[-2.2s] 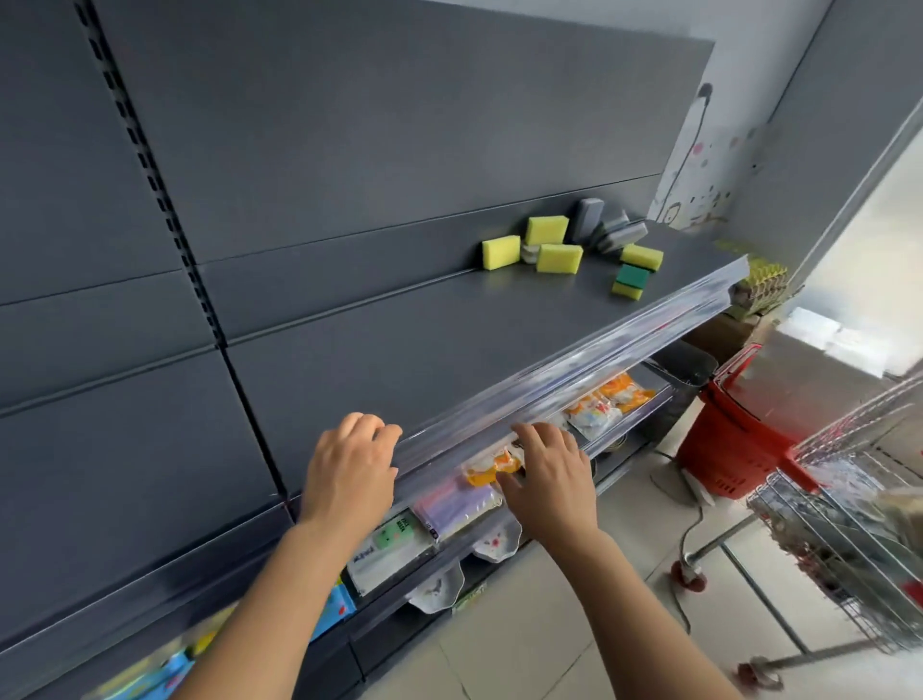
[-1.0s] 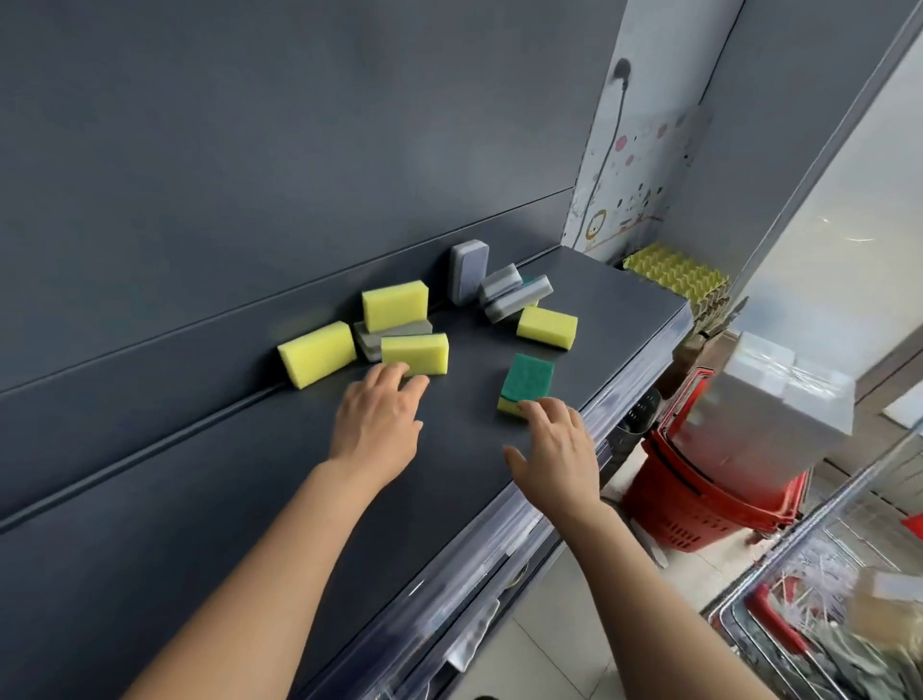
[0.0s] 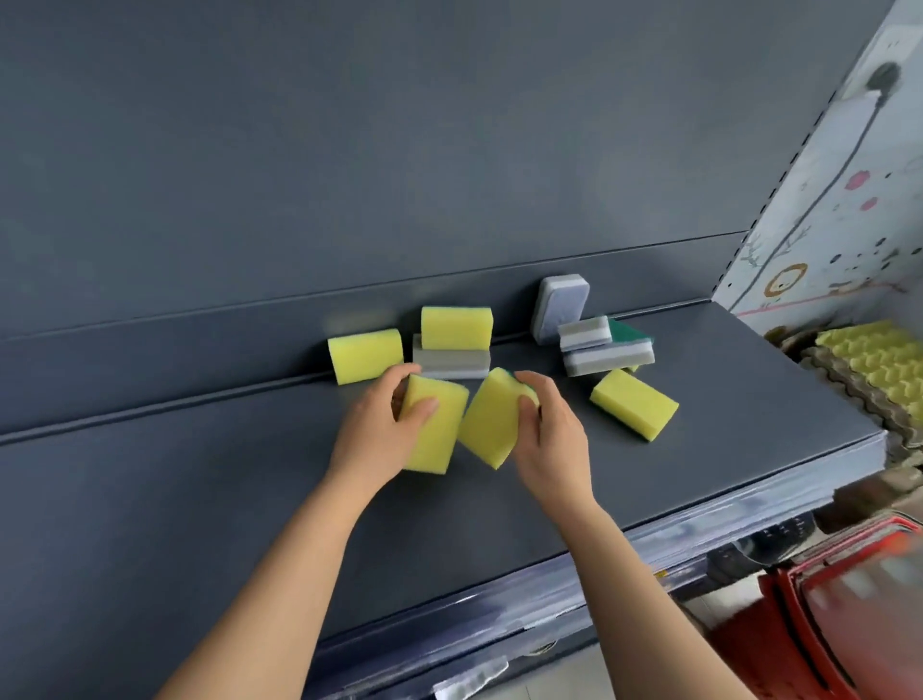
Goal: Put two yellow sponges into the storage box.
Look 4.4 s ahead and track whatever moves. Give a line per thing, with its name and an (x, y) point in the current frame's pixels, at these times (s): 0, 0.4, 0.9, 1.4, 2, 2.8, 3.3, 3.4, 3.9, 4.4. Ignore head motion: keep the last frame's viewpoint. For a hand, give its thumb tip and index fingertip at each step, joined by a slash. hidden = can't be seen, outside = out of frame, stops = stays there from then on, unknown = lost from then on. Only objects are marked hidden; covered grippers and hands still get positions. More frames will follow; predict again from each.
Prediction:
yellow sponge with green scouring side: (431, 424) (298, 489) outside outside hidden hidden hidden hidden hidden hidden
yellow sponge with green scouring side: (495, 417) (362, 453) outside outside hidden hidden hidden hidden hidden hidden
left hand: (432, 394)/(422, 364) (284, 453)/(277, 430) outside outside unknown
right hand: (526, 395)/(513, 376) (353, 433)/(359, 402) outside outside unknown

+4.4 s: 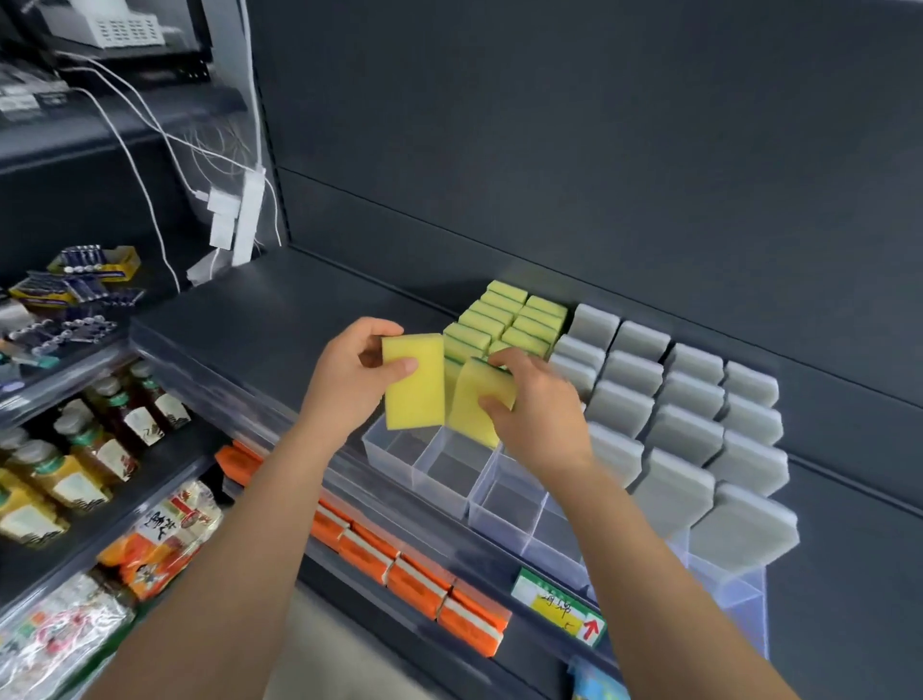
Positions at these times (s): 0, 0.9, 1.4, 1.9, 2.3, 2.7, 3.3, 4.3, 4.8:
yellow sponge with green scouring side: (414, 381) (428, 380) (431, 399) stops
yellow sponge with green scouring side: (480, 403) (471, 426) (471, 427) (471, 425) (466, 423) (476, 426) stops
left hand: (411, 361)/(404, 332) (426, 375)/(440, 348) (427, 392)/(442, 371) (425, 405)/(431, 379) (416, 391)/(436, 373) (438, 395)/(453, 367) (662, 566)/(708, 540) outside outside
right hand: (486, 392)/(492, 356) (471, 435)/(487, 414) (476, 429)/(484, 417) (476, 426)/(485, 413) (480, 421)/(482, 416) (491, 427)/(510, 408) (756, 690)/(819, 665) outside unknown

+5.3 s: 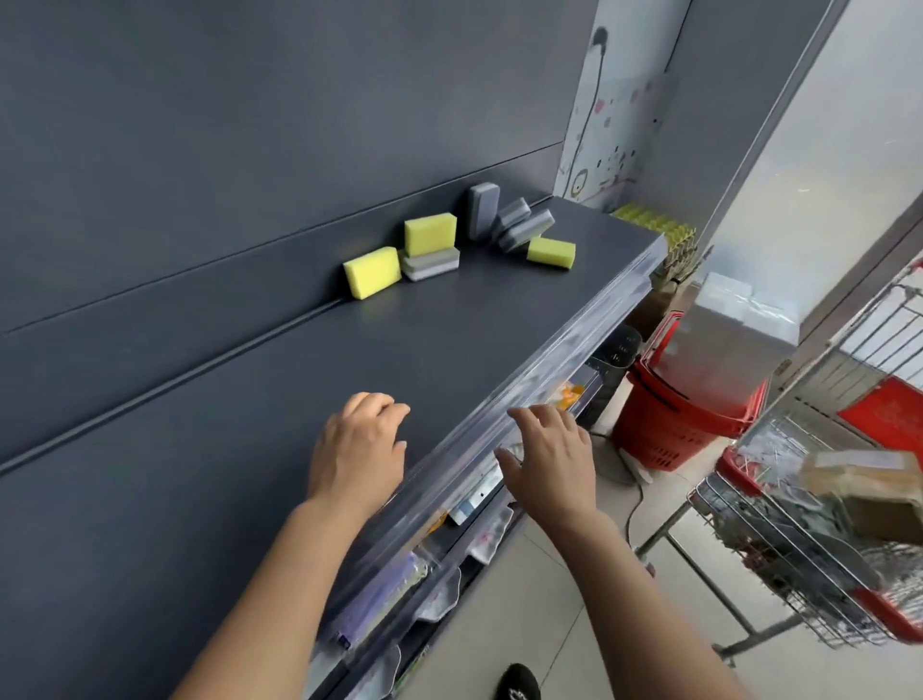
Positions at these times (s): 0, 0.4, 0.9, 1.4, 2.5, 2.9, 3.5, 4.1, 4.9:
yellow sponge with green scouring side: (430, 234) (430, 234) (430, 234) (434, 237) (475, 350) (381, 512) outside hidden hidden
yellow sponge with green scouring side: (551, 253) (551, 253) (551, 253) (543, 257) (499, 314) (402, 437) outside hidden hidden
left hand: (396, 448)/(401, 416) (458, 338)/(454, 314) (455, 258)/(448, 230) (429, 253)/(429, 229) (453, 344)/(439, 320) (353, 510)/(311, 498) outside unknown
right hand: (498, 444)/(511, 405) (541, 342)/(546, 317) (549, 276)/(553, 257) (533, 245)/(540, 245) (478, 291)/(474, 284) (372, 413)/(362, 398) outside unknown

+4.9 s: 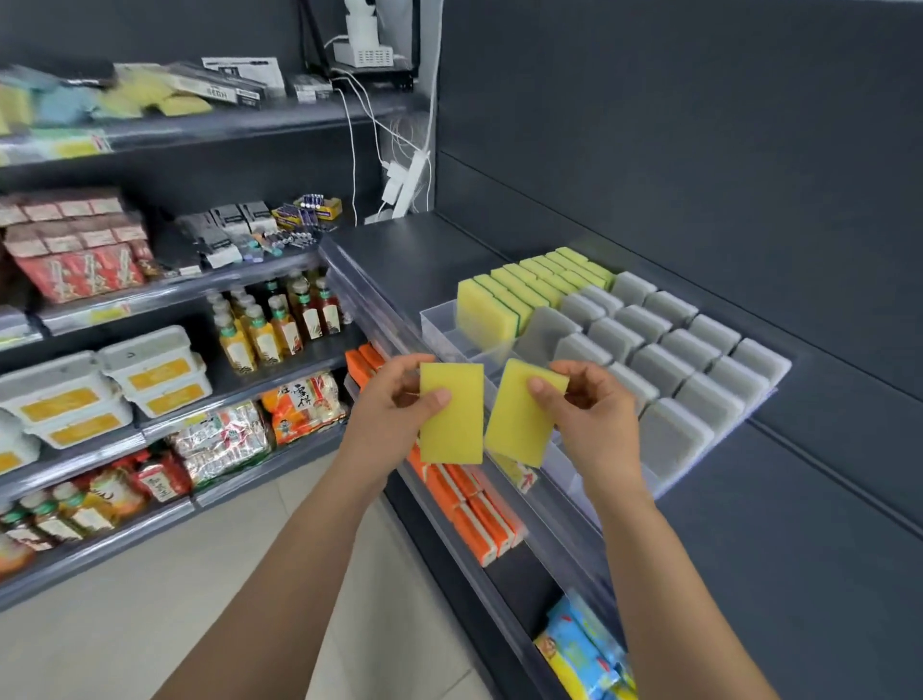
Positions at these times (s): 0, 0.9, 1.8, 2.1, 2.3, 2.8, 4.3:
yellow sponge with green scouring side: (451, 413) (434, 282) (453, 313) stops
yellow sponge with green scouring side: (524, 413) (483, 317) (481, 339) stops
left hand: (445, 387)/(440, 360) (431, 278)/(428, 249) (449, 306)/(467, 293) (450, 305)/(468, 282) (451, 305)/(468, 275) (453, 297)/(475, 267) (586, 462)/(640, 456)
right hand: (533, 381)/(549, 370) (487, 307)/(503, 294) (479, 342)/(497, 322) (482, 318)/(504, 318) (548, 333)/(558, 315) (543, 344)/(542, 328) (662, 576)/(722, 563)

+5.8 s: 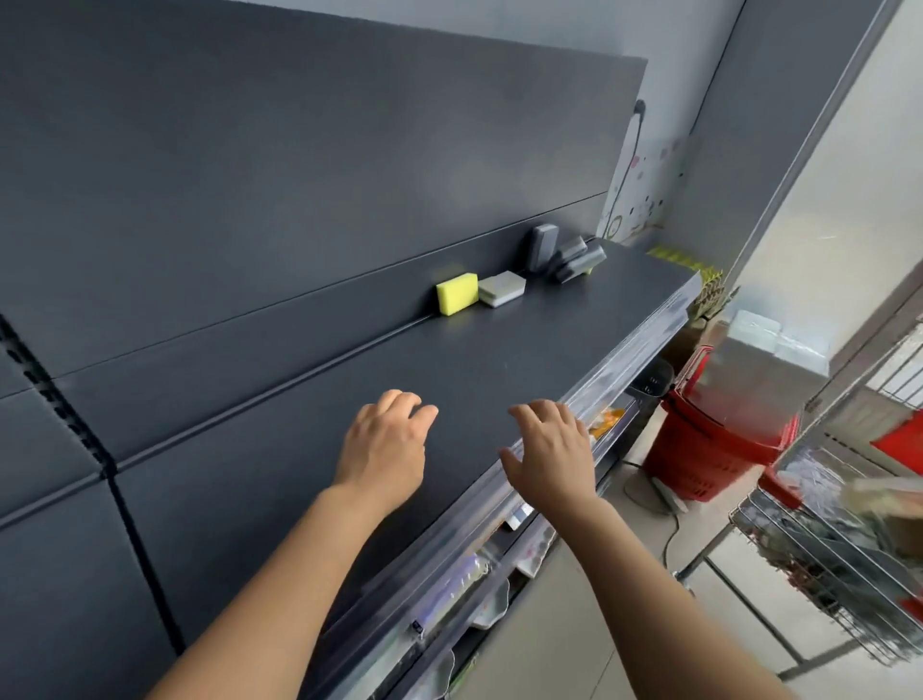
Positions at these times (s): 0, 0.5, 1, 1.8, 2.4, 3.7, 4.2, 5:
yellow sponge with green scouring side: (457, 293) (457, 293) (457, 293) (519, 261) (546, 254) (519, 373) (463, 644) hidden
yellow sponge with green scouring side: hidden hidden (584, 249) (584, 249) (563, 255) (531, 330) (479, 532) outside
left hand: (407, 461)/(423, 426) (489, 357)/(490, 330) (490, 314)/(479, 281) (521, 262)/(510, 251) (546, 247)/(531, 232) (507, 357)/(490, 346) (435, 635)/(398, 652) unknown
right hand: (499, 445)/(511, 407) (551, 364)/(554, 336) (563, 331)/(565, 313) (588, 280)/(595, 266) (571, 271)/(566, 250) (516, 315)/(505, 306) (445, 523)/(431, 497) unknown

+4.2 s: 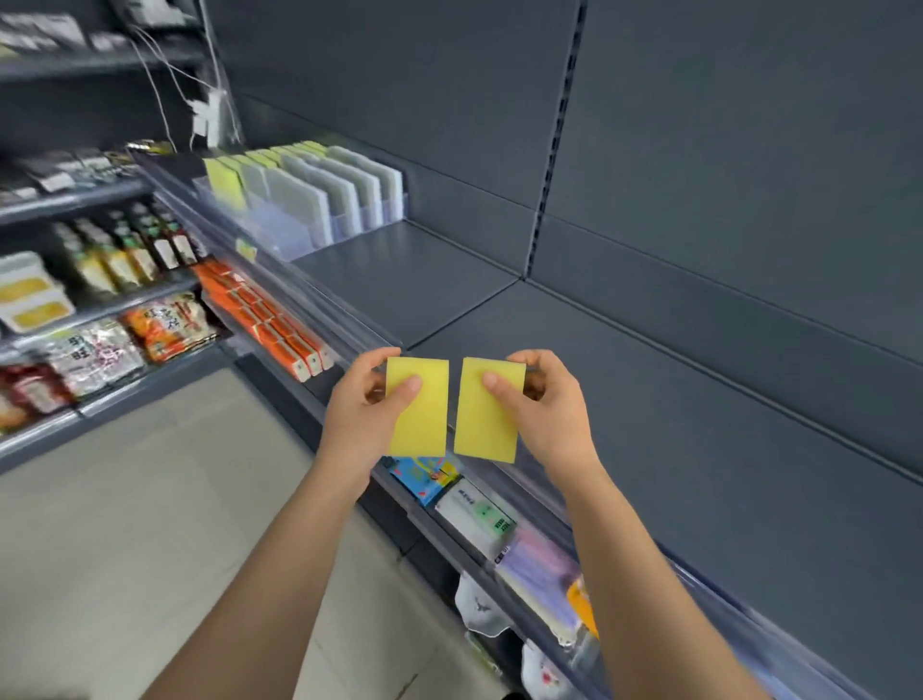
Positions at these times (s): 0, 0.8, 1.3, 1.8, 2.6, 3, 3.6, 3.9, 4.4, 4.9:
yellow sponge with green scouring side: (417, 407) (224, 265) (162, 213) (144, 181) (177, 146) (180, 142) (192, 155) (193, 158) (207, 178) (203, 180)
yellow sponge with green scouring side: (489, 410) (278, 257) (206, 204) (194, 168) (213, 165) (212, 170) (215, 188) stops
left hand: (416, 377)/(406, 351) (221, 242)/(210, 229) (157, 195)/(149, 183) (140, 168)/(136, 157) (175, 138)/(172, 126) (182, 137)/(181, 121) (195, 156)/(197, 138) (198, 159)/(199, 144) (206, 174)/(216, 164) (204, 177)/(211, 171)
right hand: (485, 372)/(506, 366) (270, 233)/(288, 225) (200, 184)/(216, 176) (190, 152)/(211, 147) (212, 158)/(227, 152) (219, 166)/(224, 159) (218, 201)/(221, 184) (215, 190)/(228, 181) stops

